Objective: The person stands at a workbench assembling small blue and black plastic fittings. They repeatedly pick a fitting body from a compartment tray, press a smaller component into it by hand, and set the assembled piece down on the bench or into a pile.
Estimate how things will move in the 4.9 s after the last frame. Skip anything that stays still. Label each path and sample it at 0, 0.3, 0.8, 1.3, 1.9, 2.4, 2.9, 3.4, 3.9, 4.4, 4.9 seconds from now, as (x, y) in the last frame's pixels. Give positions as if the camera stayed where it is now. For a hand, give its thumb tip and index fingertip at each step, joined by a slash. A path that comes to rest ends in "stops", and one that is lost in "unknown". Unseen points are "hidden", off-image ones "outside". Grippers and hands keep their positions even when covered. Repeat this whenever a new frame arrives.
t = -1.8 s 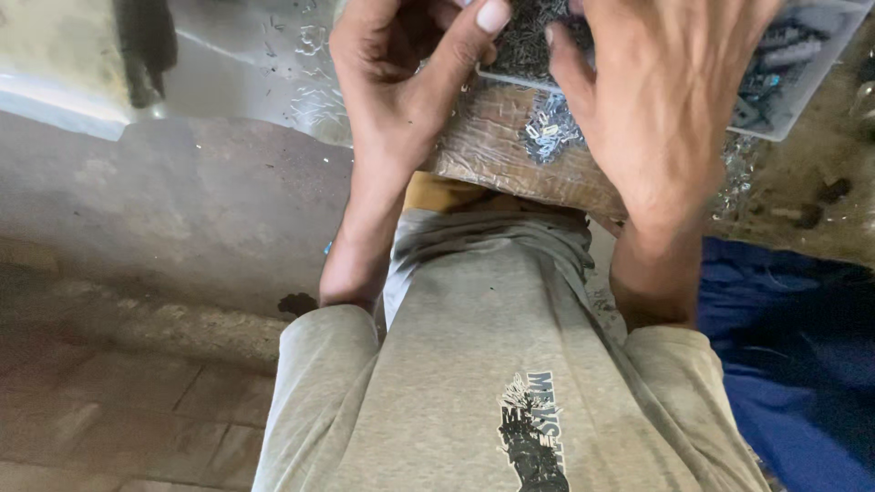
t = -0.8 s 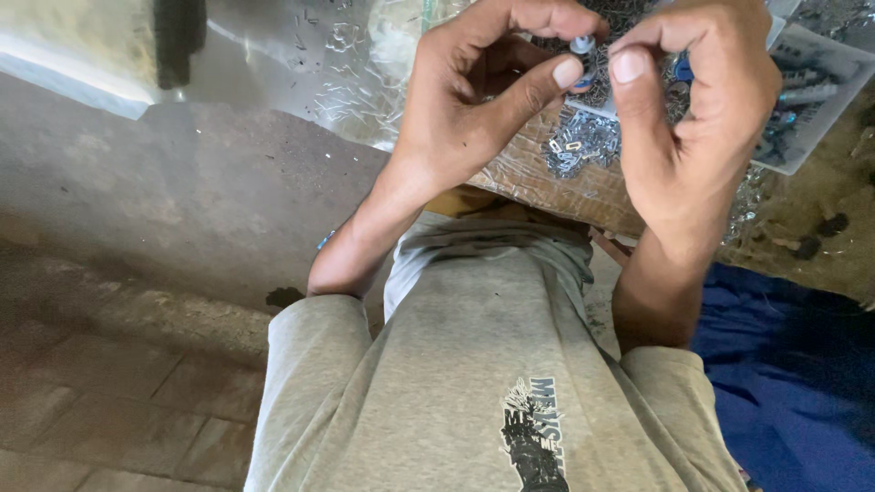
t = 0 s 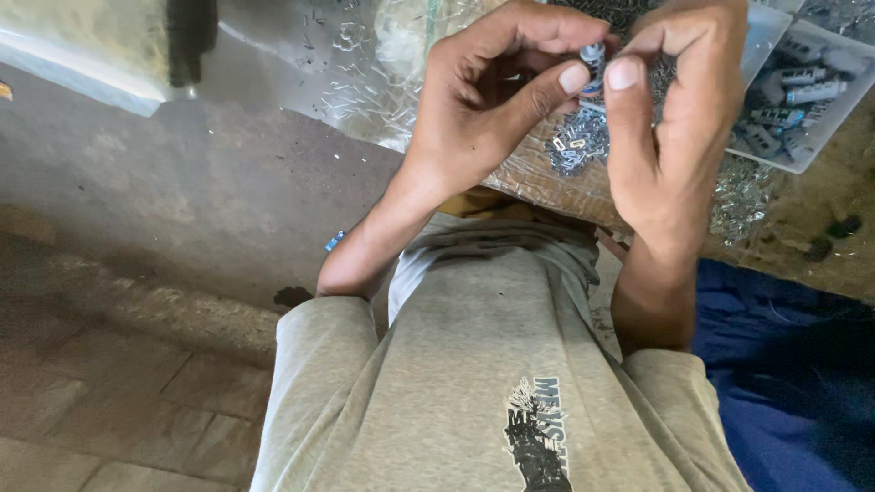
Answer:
grey lock cylinder with blue end: (592, 68) (585, 73) (575, 74) (546, 51) (568, 63) (577, 75) (582, 85) (577, 88) (588, 92) (561, 152) (598, 242)
left hand: (576, 78)/(579, 39) (574, 78)/(579, 42) (565, 77)/(570, 42) (531, 61)/(533, 31) (554, 71)/(553, 40) (566, 88)/(568, 51) (570, 101)/(578, 65) (567, 96)/(574, 60) (572, 107)/(583, 81) (540, 145)/(556, 122) (585, 243)/(594, 217)
right hand: (628, 62)/(638, 72) (613, 68)/(623, 78) (598, 82)/(606, 75) (637, 54)/(633, 34) (622, 72)/(622, 80) (615, 88)/(618, 89) (623, 98)/(620, 100) (613, 104)/(617, 101) (597, 124)/(613, 112) (791, 233)/(811, 218) (662, 244)/(704, 220)

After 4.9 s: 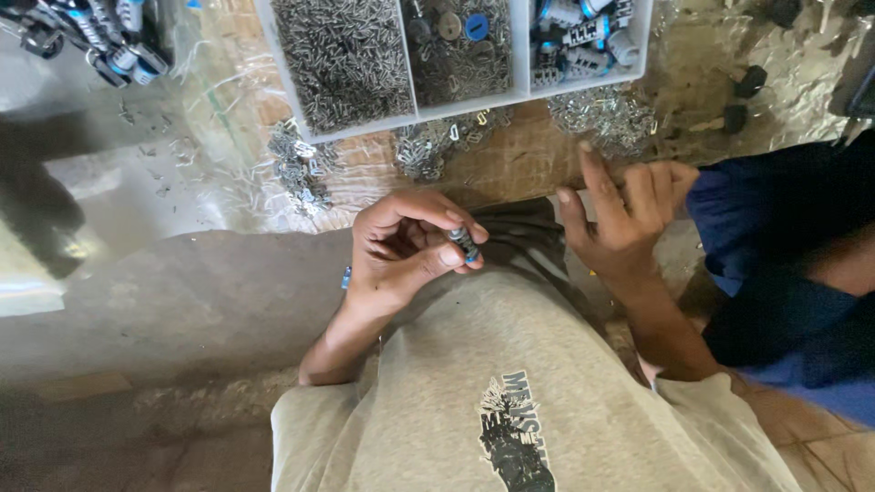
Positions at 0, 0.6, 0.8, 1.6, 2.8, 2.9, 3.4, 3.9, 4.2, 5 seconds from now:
grey lock cylinder with blue end: (465, 245) (497, 239) (509, 239) (501, 230) (483, 246) (477, 254) (459, 270) (429, 234) (443, 236) (458, 269)
left hand: (454, 251)/(448, 224) (488, 248)/(490, 220) (498, 247)/(504, 219) (497, 242)/(502, 221) (477, 253)/(479, 230) (473, 266)/(477, 245) (456, 284)/(460, 261) (426, 247)/(427, 217) (436, 247)/(438, 215) (448, 271)/(450, 258)
right hand: (560, 192)/(584, 153) (557, 194)/(568, 203) (533, 224)/(551, 231) (537, 182)/(560, 137) (478, 267)/(494, 264) (470, 280)/(490, 266) (458, 285)/(477, 250) (473, 222)/(467, 208) (454, 229)/(460, 232) (452, 270)/(475, 237)

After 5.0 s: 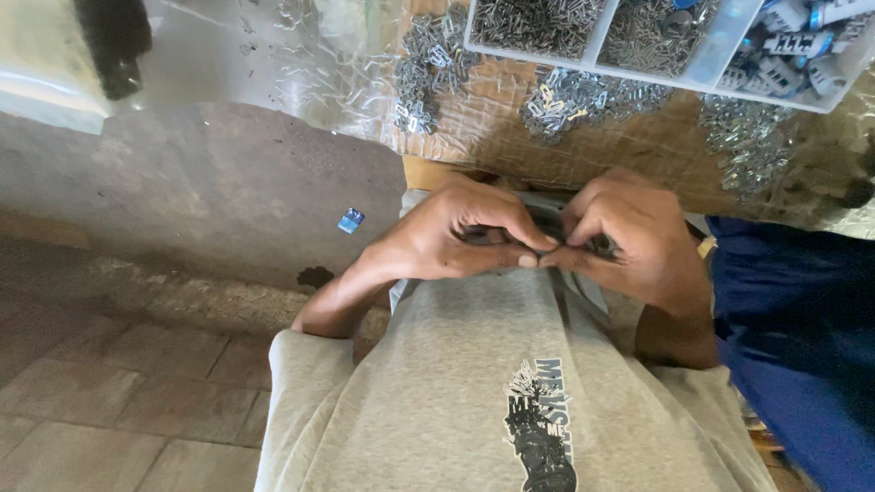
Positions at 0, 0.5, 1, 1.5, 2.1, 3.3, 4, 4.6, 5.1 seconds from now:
grey lock cylinder with blue end: (540, 254) (514, 199) (524, 205) (552, 223) (488, 199) (430, 204) (397, 178) (462, 190) (544, 282)
left hand: (527, 253)/(537, 240) (510, 211)/(517, 182) (517, 216)/(527, 188) (543, 227)/(555, 200) (481, 205)/(485, 176) (422, 209)/(428, 180) (393, 181)/(386, 152) (457, 195)/(464, 167) (533, 283)/(551, 266)
right hand: (540, 253)/(581, 227) (577, 185)/(601, 163) (584, 197)/(598, 191) (556, 229)/(594, 240) (565, 210)/(587, 156) (428, 201)/(435, 195) (445, 168)/(454, 141) (464, 187)/(475, 205) (597, 271)/(613, 234)

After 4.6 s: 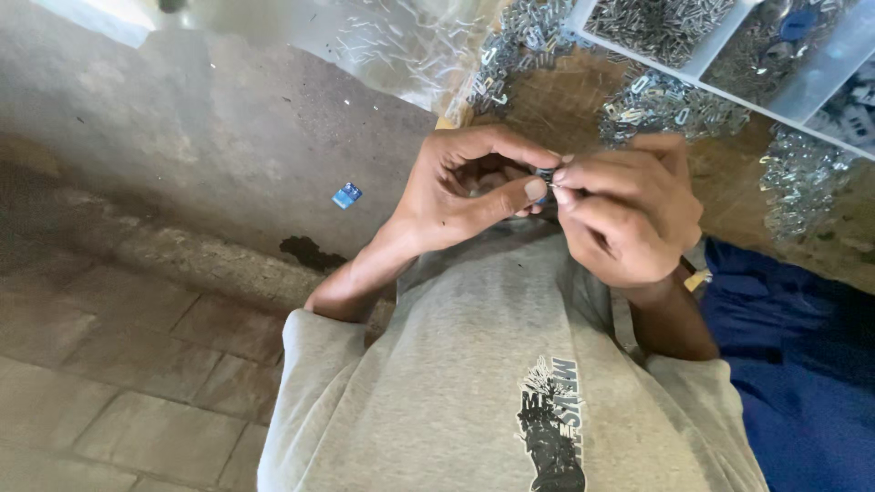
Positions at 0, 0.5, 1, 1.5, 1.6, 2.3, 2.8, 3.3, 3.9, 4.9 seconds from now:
grey lock cylinder with blue end: (543, 183) (603, 291) (642, 234) (655, 243) (653, 245) (671, 235) (666, 246) (653, 258) (666, 250) hidden
key with black head: hidden hidden outside (682, 246) (709, 255) (707, 233) (690, 248) (680, 247) (670, 246) hidden
left hand: (536, 188)/(550, 160) (591, 290)/(614, 276) (633, 253)/(641, 225) (647, 260)/(667, 225) (644, 264)/(665, 226) (646, 253)/(674, 224) (637, 253)/(669, 226) (629, 267)/(660, 238) (650, 265)/(672, 237) (663, 151)/(675, 156)
right hand: (549, 181)/(565, 201) (649, 288)/(672, 255) outside (689, 240)/(703, 230) (693, 246)/(721, 234) (703, 221)/(710, 217) (676, 255)/(701, 224) (619, 280)/(673, 235) (681, 241)/(706, 213) outside

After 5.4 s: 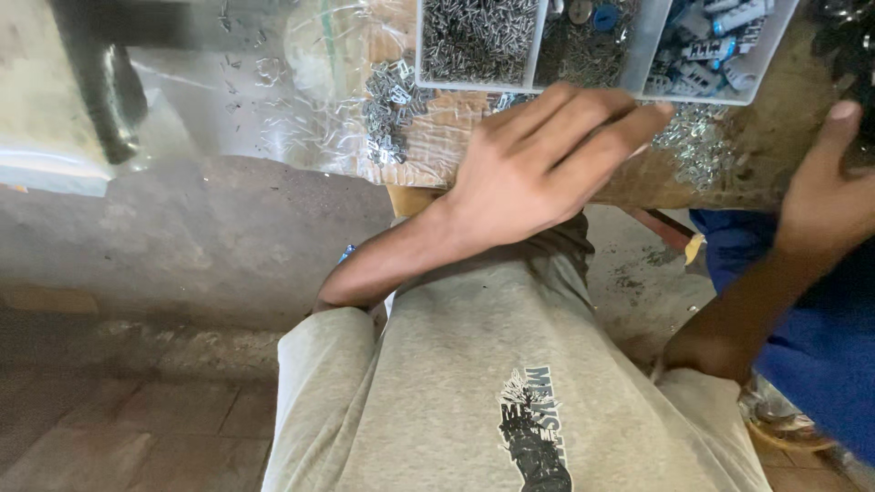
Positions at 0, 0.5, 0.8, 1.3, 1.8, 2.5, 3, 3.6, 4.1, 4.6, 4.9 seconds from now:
grey lock cylinder with blue end: hidden hidden (420, 24) (407, 34) (457, 35) (471, 64) (458, 54) (452, 48) (490, 70) (437, 49) (434, 52)
left hand: (609, 135)/(647, 108) (689, 42)/(707, 7) (397, 22)/(397, 1) (397, 48)/(394, 10) (446, 46)/(444, 0) (459, 74)/(454, 36) (451, 63)/(436, 43) (446, 54)/(426, 34) (474, 79)/(467, 44) (427, 66)/(414, 28) (424, 67)/(411, 28)
right hand: (838, 121)/(872, 102) (755, 159)/(772, 113) (475, 155)/(529, 73) (520, 10)/outside (480, 23)/(493, 22) (500, 66)/(518, 57) (487, 45)/(515, 35) (510, 36)/(537, 24) (527, 59)/(537, 59) (485, 20)/outside outside/(542, 6)

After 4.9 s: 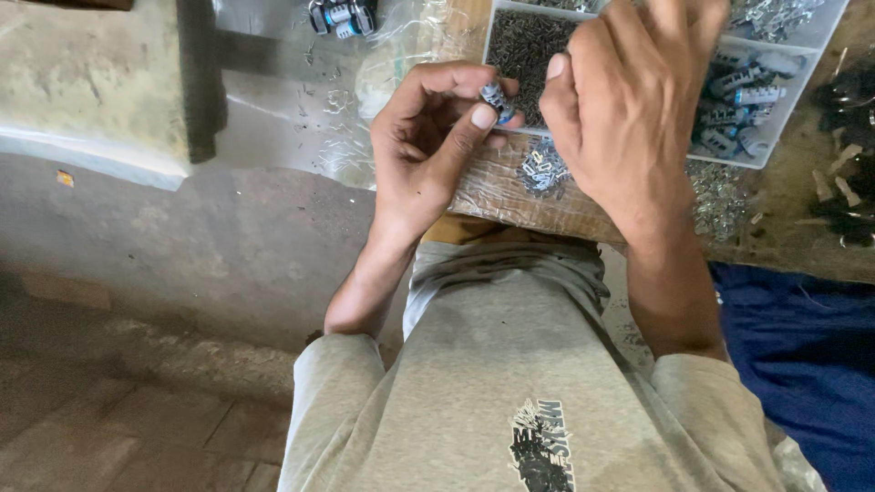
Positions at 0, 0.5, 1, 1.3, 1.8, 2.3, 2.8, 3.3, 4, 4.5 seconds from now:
grey lock cylinder with blue end: (498, 104) (532, 113) (533, 120) (534, 121) (528, 122) (532, 137) (532, 136) (533, 145) (515, 155) (508, 127)
left hand: (487, 115)/(481, 84) (519, 125)/(517, 93) (521, 129)/(519, 98) (522, 129)/(520, 98) (519, 132)/(517, 105) (522, 143)/(522, 116) (522, 152)/(523, 127) (522, 161)/(523, 141) (507, 155)/(509, 135) (491, 133)/(494, 106)
right hand: (575, 67)/(590, 77) (551, 93)/(564, 105) (545, 101)/(562, 108) (555, 102)/(561, 115) (543, 110)/(555, 121) (542, 123)/(559, 125) (523, 136)/(561, 133) (530, 143)/(561, 140) (527, 130)/(569, 114) (572, 79)/(581, 73)

